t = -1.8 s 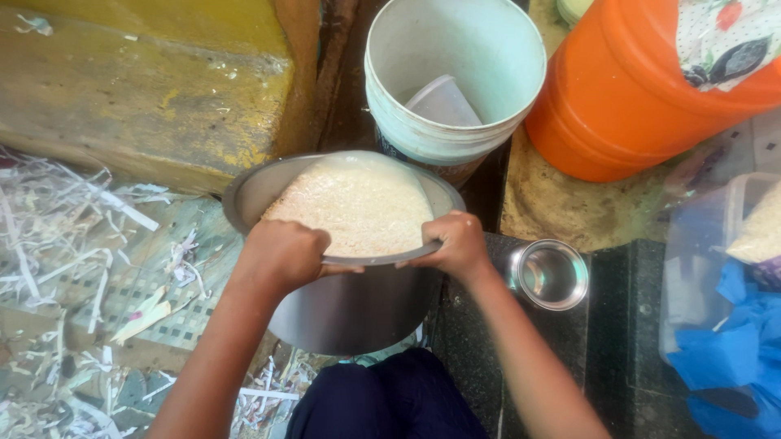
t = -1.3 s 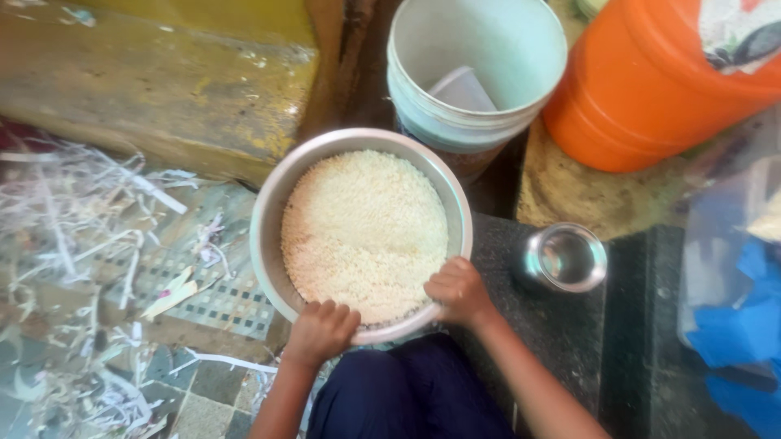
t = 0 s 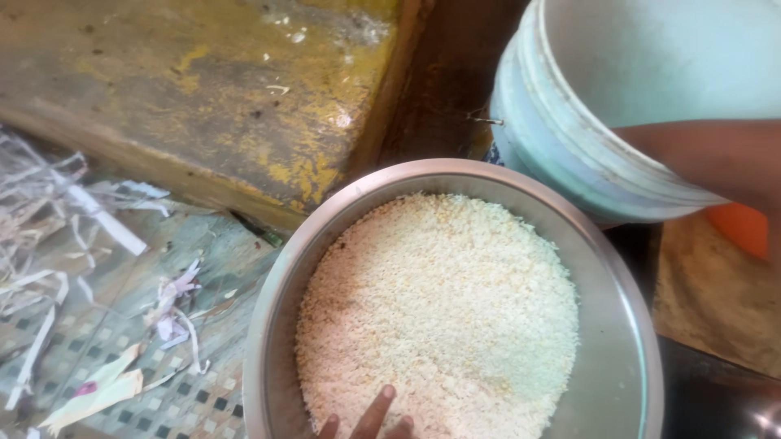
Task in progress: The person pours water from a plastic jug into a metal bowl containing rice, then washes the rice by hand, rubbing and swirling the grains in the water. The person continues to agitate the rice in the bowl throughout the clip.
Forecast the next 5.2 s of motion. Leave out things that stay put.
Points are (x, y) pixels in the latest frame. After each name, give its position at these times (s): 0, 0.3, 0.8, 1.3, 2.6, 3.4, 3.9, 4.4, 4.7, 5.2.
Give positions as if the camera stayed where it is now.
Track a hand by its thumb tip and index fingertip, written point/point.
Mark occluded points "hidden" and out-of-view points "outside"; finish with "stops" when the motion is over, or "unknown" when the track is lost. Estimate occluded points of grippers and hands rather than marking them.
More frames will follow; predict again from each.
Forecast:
translucent plastic jug: hidden hidden (573, 84) outside outside outside (634, 407) outside outside hidden
left hand: (407, 438)/(405, 423) outside/(410, 424) outside/(402, 418) outside/(400, 354) (580, 434)/outside (441, 327)/(484, 345) (348, 301)/(430, 311) (425, 297)/(469, 347) (330, 302)/(329, 305) (377, 347)/(367, 343)
right hand: (547, 116)/(558, 114) (533, 131)/(536, 128) (576, 124)/(583, 115) outside outside (556, 264)/(534, 257) (592, 315)/(554, 291) outside/(736, 292) outside (570, 119)/(570, 114)

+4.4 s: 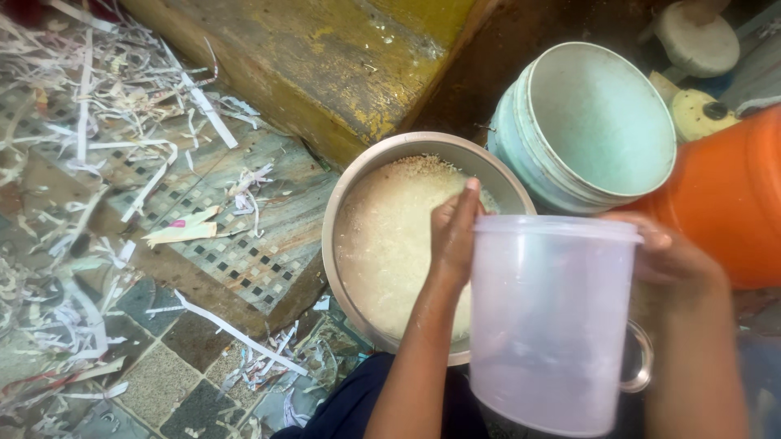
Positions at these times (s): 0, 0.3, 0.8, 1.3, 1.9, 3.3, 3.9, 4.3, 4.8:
translucent plastic jug: (552, 322) (671, 176) hidden hidden hidden (633, 138) (623, 126) (601, 122) hidden
left hand: (467, 179)/(476, 216) (386, 199)/(383, 202) (413, 226)/(408, 222) (410, 252)/(397, 228) (404, 287)/(386, 257) (400, 267)/(393, 247) (394, 268)/(388, 247) (389, 261)/(385, 256) (394, 273)/(386, 233)
right hand: (648, 245)/(602, 234) (678, 184)/(656, 179) (551, 159)/(551, 157) (553, 150)/(551, 147) (531, 164)/(526, 157) (695, 129)/(696, 68) (581, 178)/(571, 142) (661, 133)/(672, 95) (516, 232)/(531, 213)

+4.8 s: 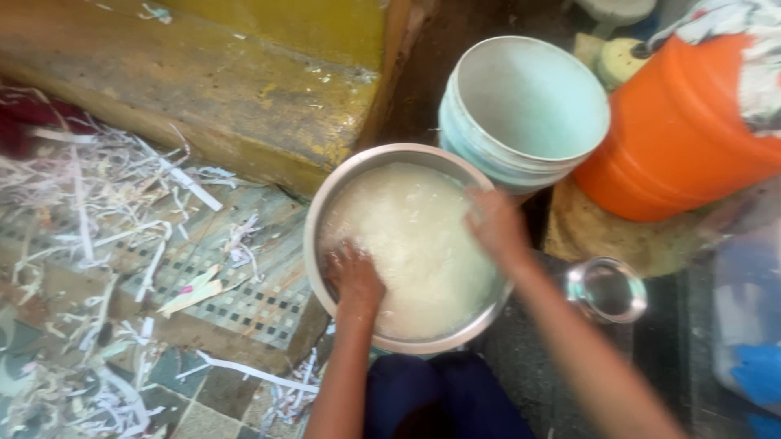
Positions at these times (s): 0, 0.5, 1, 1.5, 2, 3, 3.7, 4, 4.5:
left hand: (379, 280)/(363, 248) (393, 288)/(370, 245) (390, 253)/(383, 245) (383, 282)/(358, 272) (399, 282)/(390, 265) (391, 279)/(378, 242) (386, 256)/(344, 232) (387, 268)/(353, 240) (400, 251)/(379, 230)
right hand: (472, 213)/(480, 193) (411, 263)/(451, 234) (425, 246)/(428, 237) (420, 262)/(441, 251) (420, 277)/(412, 237) (409, 271)/(422, 243) (425, 234)/(449, 219) (416, 253)/(437, 239) (421, 252)/(422, 226)

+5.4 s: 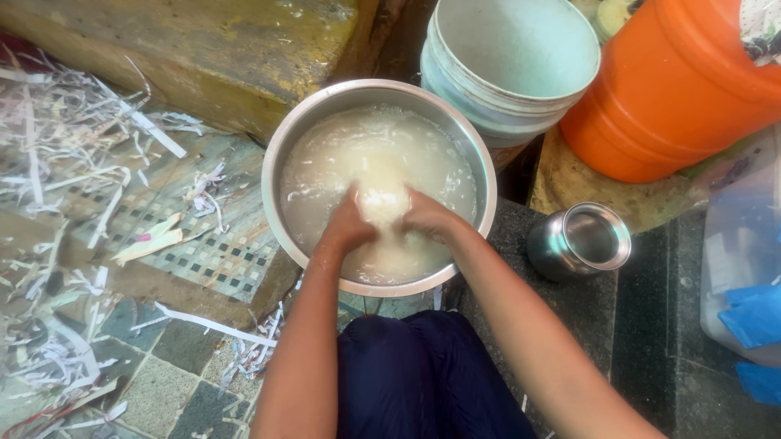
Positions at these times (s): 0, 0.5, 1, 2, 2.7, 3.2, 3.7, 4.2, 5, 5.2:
left hand: (372, 230)/(349, 182) (355, 205)/(298, 181) (360, 236)/(345, 224) (357, 230)/(343, 207) (360, 216)/(315, 193) (368, 228)/(358, 197) (365, 208)/(343, 186) (355, 227)/(341, 197) (362, 218)/(323, 181) (357, 224)/(327, 208)
right hand: (399, 228)/(398, 192) (400, 192)/(425, 181) (402, 231)/(408, 212) (404, 232)/(411, 196) (404, 197)/(429, 178) (401, 230)/(390, 188) (403, 183)/(408, 184) (399, 227)/(401, 204) (401, 188)/(420, 177) (397, 206)/(420, 197)

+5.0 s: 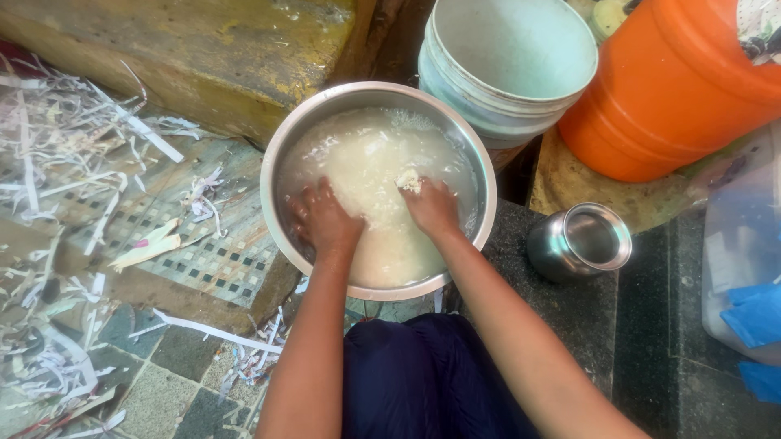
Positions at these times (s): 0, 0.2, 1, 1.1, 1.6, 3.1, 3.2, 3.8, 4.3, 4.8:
left hand: (362, 220)/(323, 183) (357, 226)/(326, 210) (369, 196)/(364, 195) (370, 200)/(352, 189) (359, 234)/(336, 203) (373, 235)/(358, 200) (375, 227)/(364, 200) (365, 234)/(339, 217) (370, 232)/(362, 202) (361, 214)/(315, 191)
right hand: (401, 189)/(419, 179) (397, 207)/(420, 198) (395, 192)/(399, 189) (399, 185)/(405, 188) (401, 228)/(406, 206) (387, 246)/(382, 204) (386, 234)/(382, 204) (396, 224)/(411, 196) (393, 234)/(386, 203) (399, 193)/(424, 179)

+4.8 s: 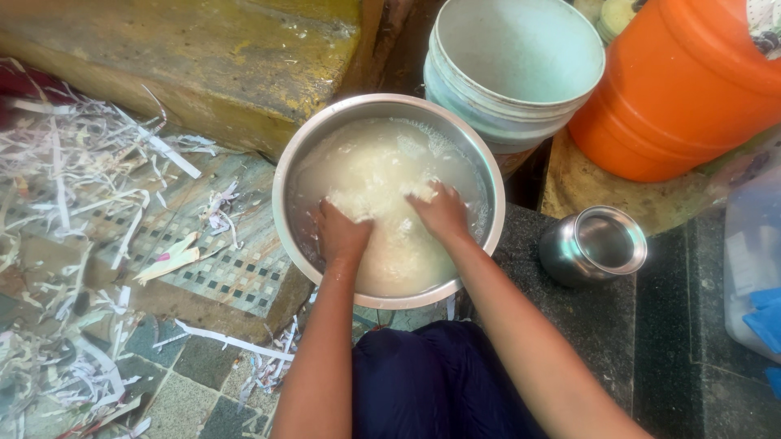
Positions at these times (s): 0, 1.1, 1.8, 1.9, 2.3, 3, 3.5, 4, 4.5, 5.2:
left hand: (371, 221)/(326, 200) (368, 213)/(328, 197) (375, 236)/(361, 218) (372, 219)/(362, 202) (366, 222)/(301, 190) (378, 237)/(368, 214) (366, 233)/(325, 203) (370, 241)/(359, 220) (374, 259)/(336, 219) (375, 253)/(363, 227)
right hand: (408, 200)/(433, 185) (406, 198)/(427, 189) (403, 246)/(402, 212) (392, 222)/(393, 200) (410, 204)/(445, 188) (398, 244)/(393, 219) (406, 216)/(437, 184) (408, 240)/(409, 209) (400, 238)/(433, 200) (395, 249)/(398, 213)

